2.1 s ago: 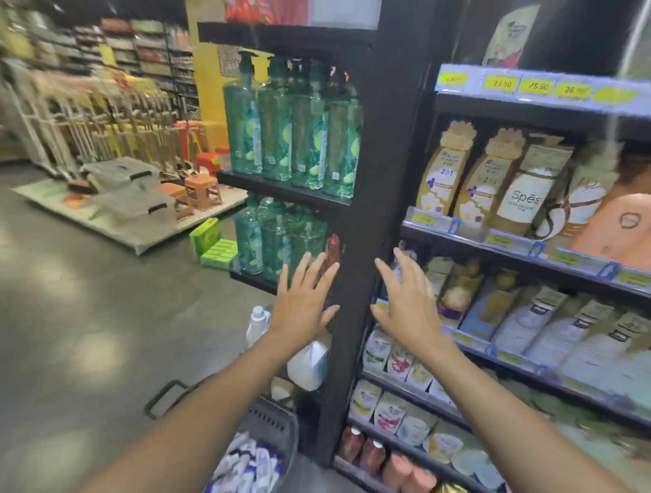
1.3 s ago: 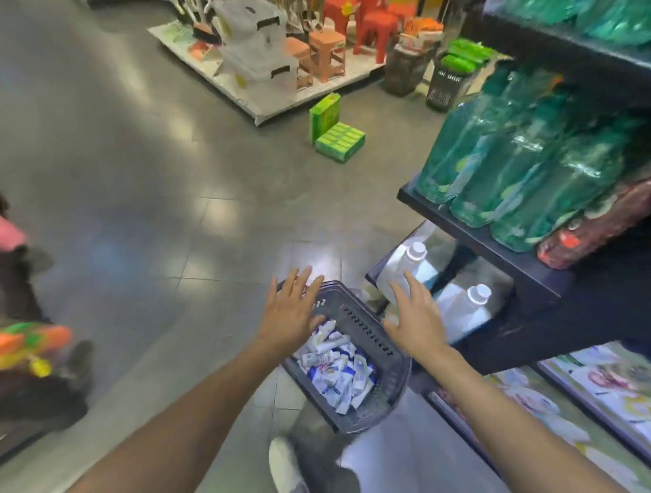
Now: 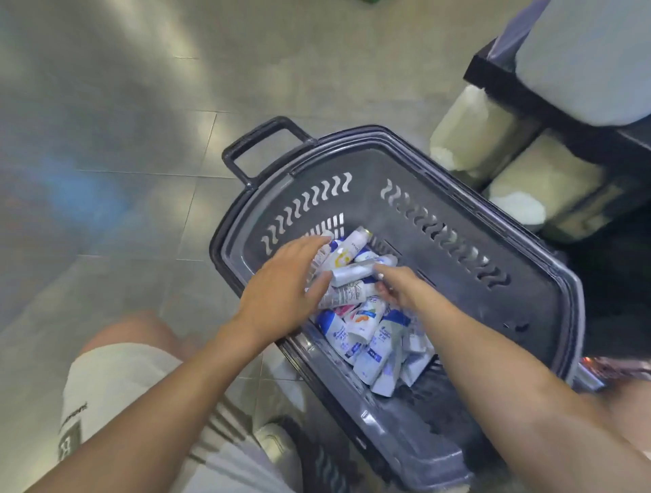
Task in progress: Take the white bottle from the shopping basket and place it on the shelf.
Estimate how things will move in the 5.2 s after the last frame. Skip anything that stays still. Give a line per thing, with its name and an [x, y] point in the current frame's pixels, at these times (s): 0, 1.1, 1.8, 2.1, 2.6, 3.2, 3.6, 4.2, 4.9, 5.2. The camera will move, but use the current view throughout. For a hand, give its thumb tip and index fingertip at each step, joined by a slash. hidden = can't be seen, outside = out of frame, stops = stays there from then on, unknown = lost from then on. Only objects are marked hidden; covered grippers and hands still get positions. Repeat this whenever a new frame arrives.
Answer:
white Pantene bottle with blue label: [355, 271] [342, 242] [288, 220] [281, 221] [266, 162] hidden hidden hidden hidden hidden
white Pantene bottle with yellow label: [347, 251] [347, 251] [347, 251] [345, 249] [384, 190] hidden hidden hidden hidden hidden
left hand: [328, 267]/[326, 235] [348, 234]/[348, 223] [293, 217]/[285, 196] [283, 217]/[281, 199] [280, 172]/[271, 134] unknown
right hand: [372, 270]/[374, 278] [356, 243]/[343, 236] [340, 246]/[344, 255] [337, 247]/[346, 250] [370, 199]/[381, 194] unknown

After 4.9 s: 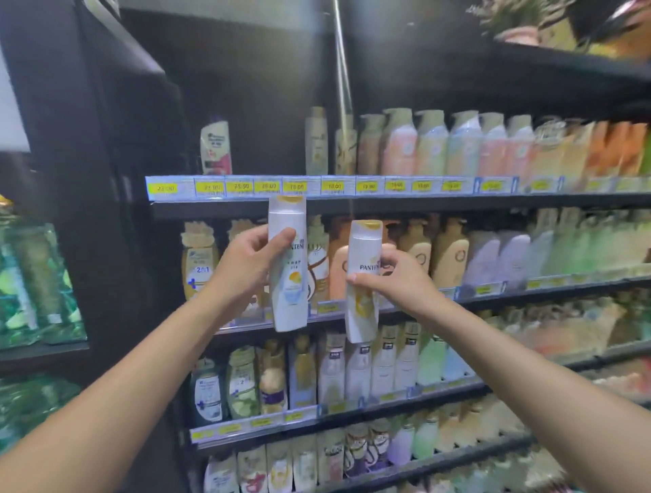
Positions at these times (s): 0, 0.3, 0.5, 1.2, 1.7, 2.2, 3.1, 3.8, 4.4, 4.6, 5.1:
white Pantene bottle with blue label: [289, 262] [295, 218] [284, 206] [275, 186] [286, 131] [320, 116] [322, 135] [329, 131] hidden hidden hidden
white Pantene bottle with yellow label: [363, 281] [371, 207] [363, 128] [318, 141] [319, 145] hidden hidden hidden hidden hidden hidden
left hand: [291, 227]/[299, 242] [299, 182]/[306, 200] [289, 175]/[298, 188] [276, 160]/[286, 172] [288, 95]/[297, 114] [321, 85]/[327, 94] [323, 141]/[310, 124] [282, 188]/[266, 148] [36, 422]/[1, 355] outside outside
right hand: [349, 280]/[354, 269] [356, 195]/[363, 188] [345, 116]/[354, 118] [302, 140]/[322, 147] [319, 128]/[338, 129] [326, 136]/[325, 135] [325, 159]/[329, 164] [322, 189]/[326, 167] [92, 388]/[87, 315] outside outside

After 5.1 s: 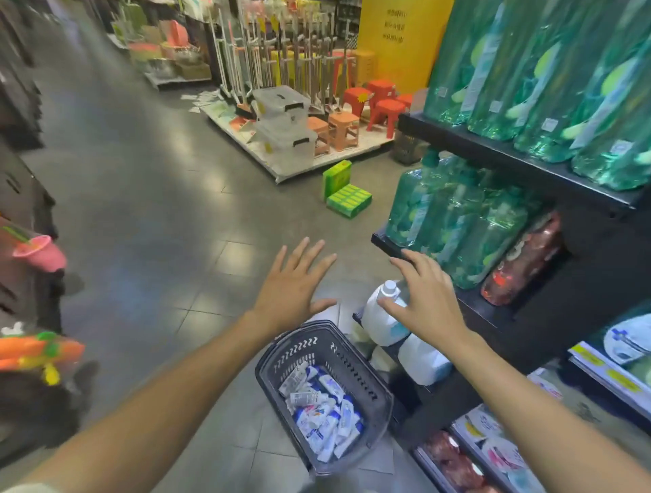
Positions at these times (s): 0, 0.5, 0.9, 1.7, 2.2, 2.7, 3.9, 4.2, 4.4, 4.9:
white LUX bottle with gold swirl: [305, 398] [305, 398] [305, 398] [304, 395] [298, 368] [281, 353] [267, 351] [268, 334] [261, 316] [247, 249]
white LUX bottle with gold swirl: [295, 379] [295, 379] [295, 379] [295, 379] [295, 379] [295, 379] [297, 373] [302, 355] [306, 335] [317, 268]
left hand: [333, 298]/[329, 255] [314, 324]/[311, 296] [300, 365]/[300, 345] [291, 374]/[293, 359] [298, 383]/[294, 356] [284, 363]/[280, 352] [269, 348]/[275, 349] [267, 329]/[277, 335] [262, 308]/[274, 317] [251, 245]/[268, 263]
right hand: [379, 298]/[391, 259] [345, 323]/[351, 298] [326, 374]/[333, 352] [315, 400]/[315, 388] [302, 368]/[303, 350] [306, 342]/[303, 344] [299, 368]/[302, 373] [307, 348]/[306, 353] [310, 326]/[301, 334] [327, 253]/[312, 263]

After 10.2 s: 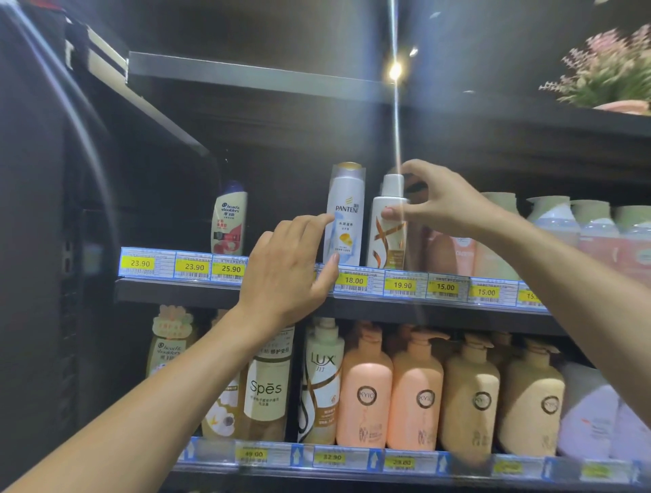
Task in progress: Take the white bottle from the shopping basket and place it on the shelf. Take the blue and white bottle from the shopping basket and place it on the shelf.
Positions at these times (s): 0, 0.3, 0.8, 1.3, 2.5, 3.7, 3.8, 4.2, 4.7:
left hand: [332, 255]/[324, 219] [332, 256]/[323, 222] [307, 273]/[303, 229] [21, 434]/[40, 358] outside outside outside outside outside
right hand: [383, 212]/[389, 181] [387, 227]/[390, 185] [389, 245]/[410, 195] [113, 444]/[161, 342] outside outside outside outside outside

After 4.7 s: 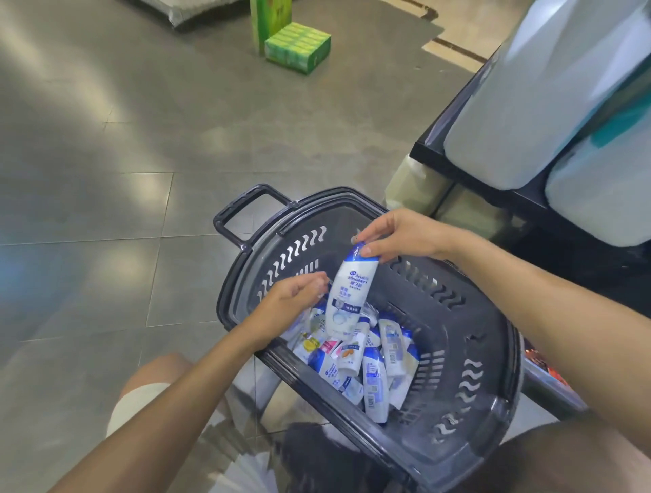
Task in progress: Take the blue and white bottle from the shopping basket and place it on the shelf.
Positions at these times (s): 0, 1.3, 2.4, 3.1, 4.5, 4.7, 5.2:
blue and white Head & Shoulders bottle: [351, 291] [318, 276] [323, 230] hidden hidden hidden hidden
blue and white Head & Shoulders bottle with almond picture: [353, 347] [353, 346] [403, 283] hidden hidden hidden hidden
left hand: [320, 282]/[329, 275] [316, 280]/[322, 275] [329, 235]/[333, 223] unknown
right hand: [363, 253]/[356, 245] [351, 347]/[363, 352] [410, 289]/[410, 283] unknown

